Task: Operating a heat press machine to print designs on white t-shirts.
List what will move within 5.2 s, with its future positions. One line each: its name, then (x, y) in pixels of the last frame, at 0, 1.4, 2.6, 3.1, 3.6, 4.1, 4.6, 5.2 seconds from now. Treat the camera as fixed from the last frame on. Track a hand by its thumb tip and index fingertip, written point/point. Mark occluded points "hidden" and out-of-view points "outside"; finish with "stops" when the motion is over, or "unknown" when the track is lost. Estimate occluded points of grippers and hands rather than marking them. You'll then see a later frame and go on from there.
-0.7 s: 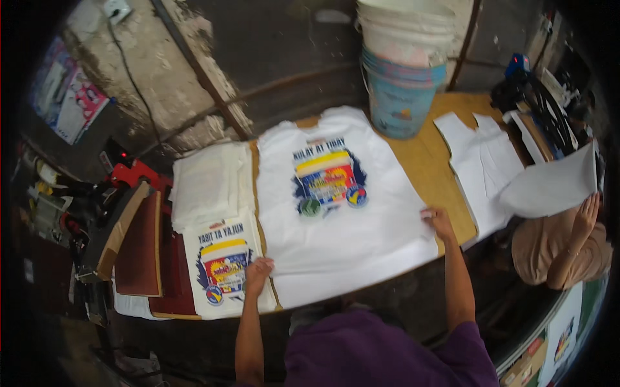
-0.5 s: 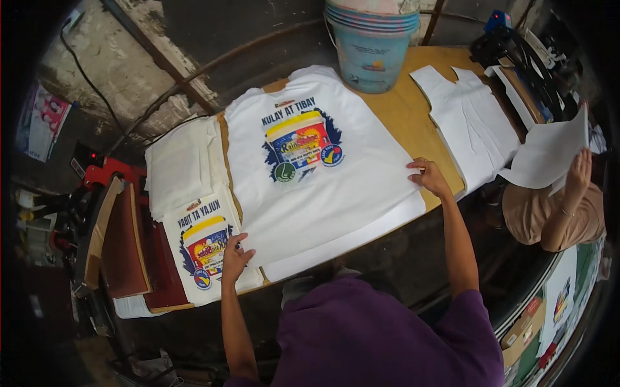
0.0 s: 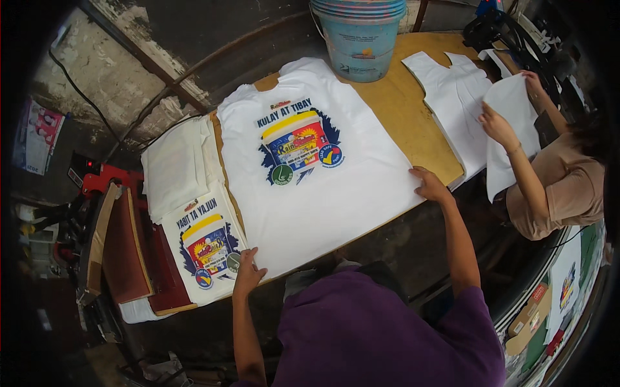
white t-shirt with colorful paint bucket print: (308, 166) (296, 148) (296, 144) (297, 145) (293, 144) (287, 144) (284, 144) (290, 144)
left hand: (266, 272)/(257, 250) (287, 201)/(276, 186) (288, 203)/(275, 193) (288, 203)/(276, 193) (288, 202)/(278, 192) stops
right hand: (418, 192)/(410, 171) (306, 78)/(304, 73) (303, 67)/(295, 65) (311, 64)/(307, 63) (251, 92)/(250, 89) (237, 98)/(236, 96) (223, 114)/(218, 114) (242, 140)/(237, 122)

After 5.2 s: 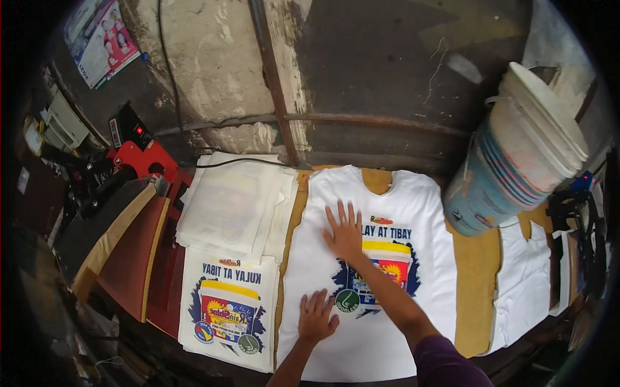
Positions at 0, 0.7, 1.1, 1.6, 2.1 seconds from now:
white t-shirt with colorful paint bucket print: (370, 268) (370, 285) stops
left hand: (336, 317)/(332, 301) outside outside (151, 339)/(151, 334) (113, 258)/(107, 247)
right hand: (324, 234)/(330, 211) (300, 366)/(309, 351) (309, 362)/(320, 346) (306, 372)/(320, 358) (138, 323)/(139, 320)

